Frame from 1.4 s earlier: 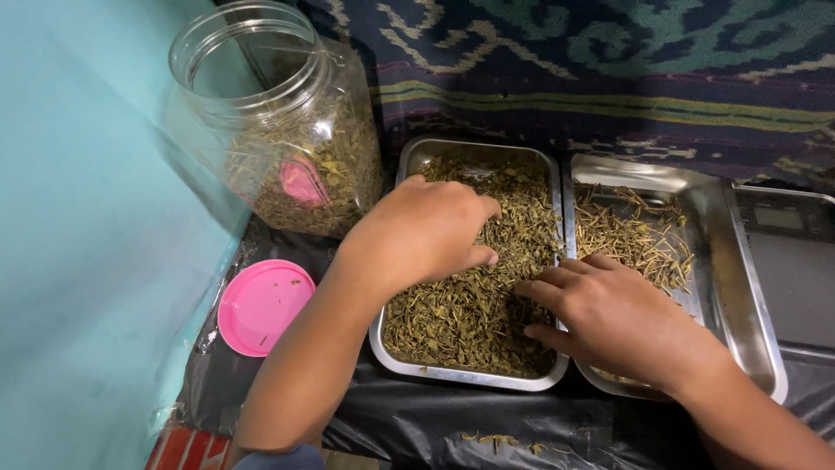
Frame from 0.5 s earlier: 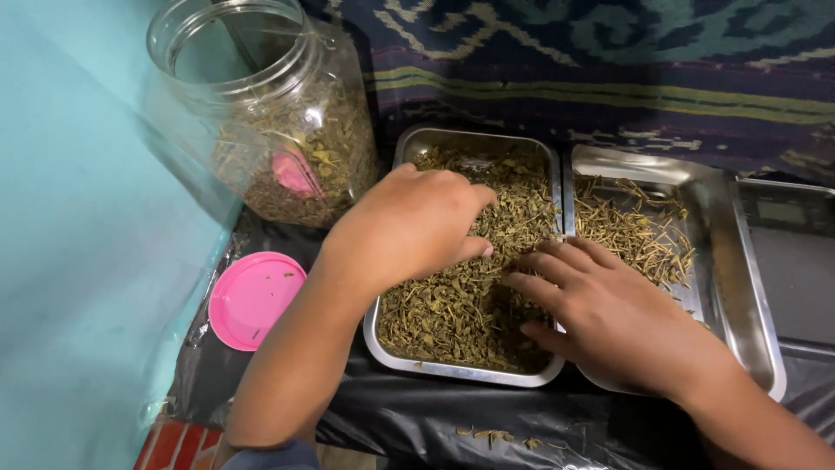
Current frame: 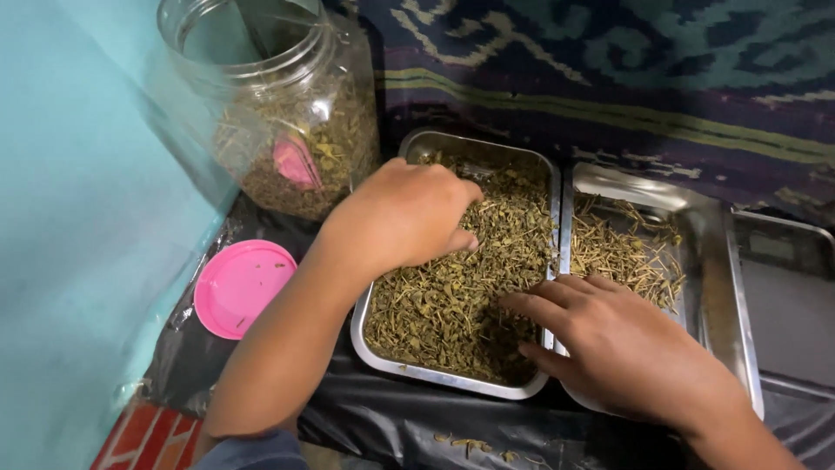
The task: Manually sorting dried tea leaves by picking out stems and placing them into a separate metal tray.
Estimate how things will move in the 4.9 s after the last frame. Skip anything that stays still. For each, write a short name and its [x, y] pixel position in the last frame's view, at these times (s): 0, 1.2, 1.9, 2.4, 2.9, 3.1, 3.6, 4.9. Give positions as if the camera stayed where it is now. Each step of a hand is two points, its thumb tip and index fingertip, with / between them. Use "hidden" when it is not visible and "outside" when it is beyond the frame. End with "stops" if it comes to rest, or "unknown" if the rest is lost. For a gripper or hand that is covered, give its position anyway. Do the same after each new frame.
thin dried tea stem: hidden hidden [521, 256] [528, 263] [528, 269] [534, 269] hidden hidden
left hand: [476, 250]/[472, 205] [444, 226]/[457, 226] [498, 260]/[489, 261] [513, 283]/[519, 249] [508, 256]/[482, 256] [505, 254]/[482, 254] [473, 262]/[476, 219] [437, 307]/[459, 263]
right hand: [522, 352]/[504, 301] [495, 284]/[474, 236] [522, 276]/[525, 259] [527, 278]/[519, 276] [537, 280]/[526, 273] [549, 276]/[540, 277] [546, 276]/[540, 269] [567, 331]/[566, 268]

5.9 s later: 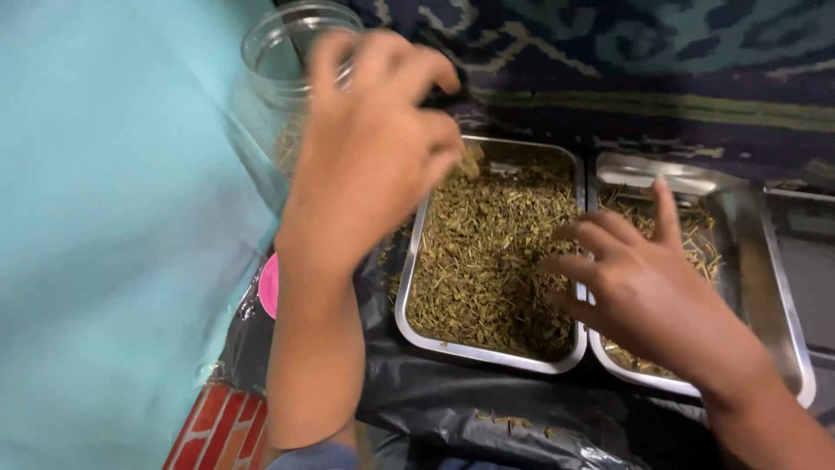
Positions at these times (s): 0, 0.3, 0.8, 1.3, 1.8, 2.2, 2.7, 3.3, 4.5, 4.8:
yellowish dried tea leaf sprig: [468, 159] [341, 47] hidden hidden hidden hidden hidden hidden hidden hidden
short dried tea stem: hidden hidden hidden [539, 254] [608, 228] hidden hidden hidden hidden hidden
left hand: [458, 140]/[453, 148] [314, 52]/[325, 61] [372, 45]/[364, 32] [479, 214]/[495, 148] [491, 222]/[500, 150] [495, 223]/[503, 150] [498, 224]/[508, 153] [498, 226]/[508, 154] [506, 230]/[513, 166] [513, 234]/[514, 172]
right hand: [557, 309]/[539, 272] [535, 327]/[514, 287] [533, 300]/[543, 307] [546, 267]/[546, 253] [602, 236]/[621, 226] [594, 275]/[602, 232] [544, 302]/[544, 277] [538, 326]/[553, 323] [579, 281]/[575, 267] [574, 283]/[567, 256]

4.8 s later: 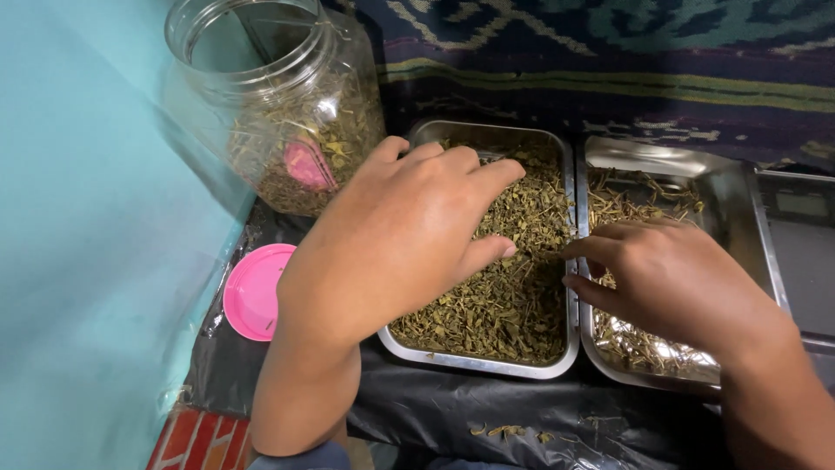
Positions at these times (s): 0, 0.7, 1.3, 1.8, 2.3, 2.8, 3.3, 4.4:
left hand: [504, 247]/[504, 177] [510, 253]/[506, 189] [510, 250]/[514, 187] [501, 227]/[508, 159] [502, 227]/[509, 165] [505, 229]/[506, 175] [504, 232]/[509, 172] [509, 222]/[514, 172]
right hand: [568, 286]/[558, 256] [533, 305]/[526, 247] [531, 310]/[522, 254] [552, 297]/[544, 249] [521, 319]/[516, 274] [513, 317]/[522, 296] [514, 314]/[500, 268] [474, 339]/[463, 313]

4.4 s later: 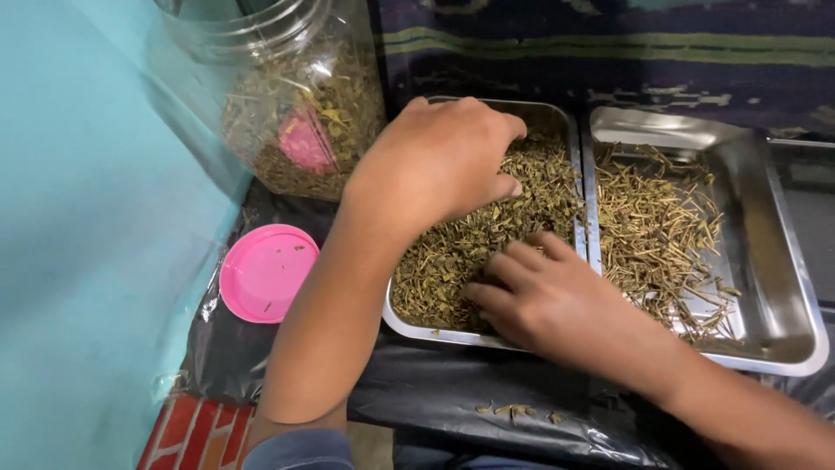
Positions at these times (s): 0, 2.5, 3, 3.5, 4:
small dried tea sprig: hidden hidden [524, 225] [531, 218] [542, 218]
left hand: [514, 187]/[518, 136] [463, 55]/[452, 1] [506, 192]/[499, 134] [549, 246]/[479, 225] [532, 210]/[491, 223]
right hand: [480, 313]/[468, 286] [513, 287]/[519, 273] [520, 244]/[529, 217] [535, 240]/[540, 214] [534, 225]/[546, 220]

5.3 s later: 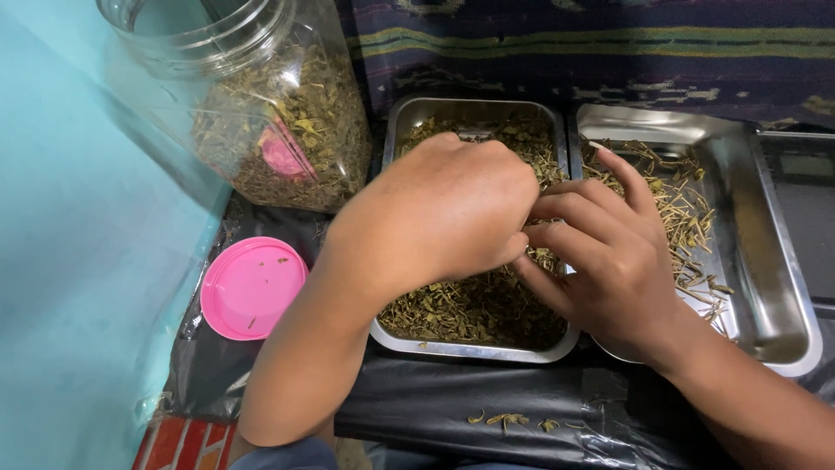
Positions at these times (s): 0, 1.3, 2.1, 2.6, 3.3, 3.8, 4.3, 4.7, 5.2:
dried tea stem with leaf bits: hidden hidden hidden hidden [503, 254] [546, 217] [559, 224] [543, 222] [542, 219]
left hand: [508, 228]/[475, 239] [524, 231]/[483, 219] [520, 228]/[472, 230] [525, 234]/[487, 226] [573, 207]/[481, 220] [546, 234]/[516, 217] [558, 230]/[507, 229] [530, 218]/[481, 228] [535, 225]/[487, 222]
right hand: [509, 240]/[531, 243] [493, 279]/[506, 271] [523, 227]/[533, 216] [498, 274]/[513, 245] [509, 259]/[513, 241] [542, 222]/[560, 209] [549, 231]/[564, 218] [537, 230]/[554, 217] [537, 216]/[556, 212]

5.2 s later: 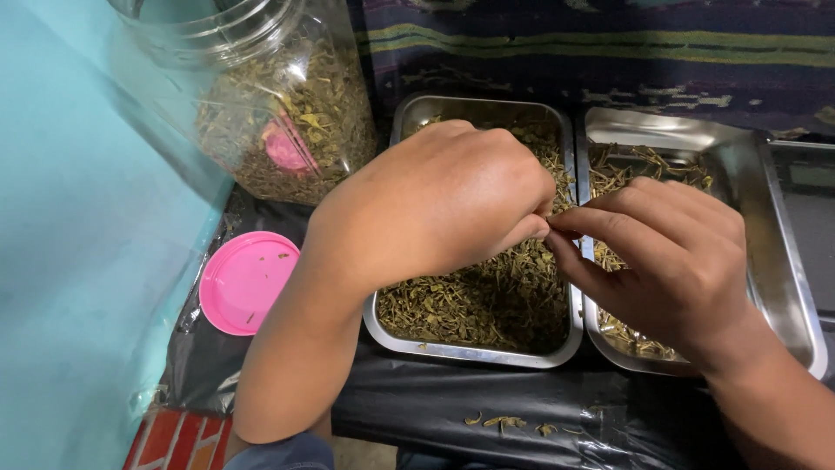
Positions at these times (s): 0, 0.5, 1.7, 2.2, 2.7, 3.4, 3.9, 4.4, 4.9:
dried tea stem with leaf bits: [547, 225] [545, 228] [560, 218] [561, 224] [557, 222] [553, 220] [554, 224] [576, 219] [584, 216]
left hand: [539, 230]/[490, 225] [537, 236]/[471, 231] [549, 225]/[494, 221] [550, 228]/[500, 226] [549, 233]/[502, 227] [550, 232]/[510, 239] [548, 237]/[504, 235] [541, 241]/[497, 238] [541, 246]/[495, 238]
right hand: [541, 221]/[561, 218] [539, 225]/[560, 228] [561, 229]/[578, 205] [554, 231]/[578, 218] [559, 226]/[572, 214] [555, 222]/[562, 218] [553, 224]/[569, 223] [584, 209]/[607, 210] [594, 210]/[612, 210]

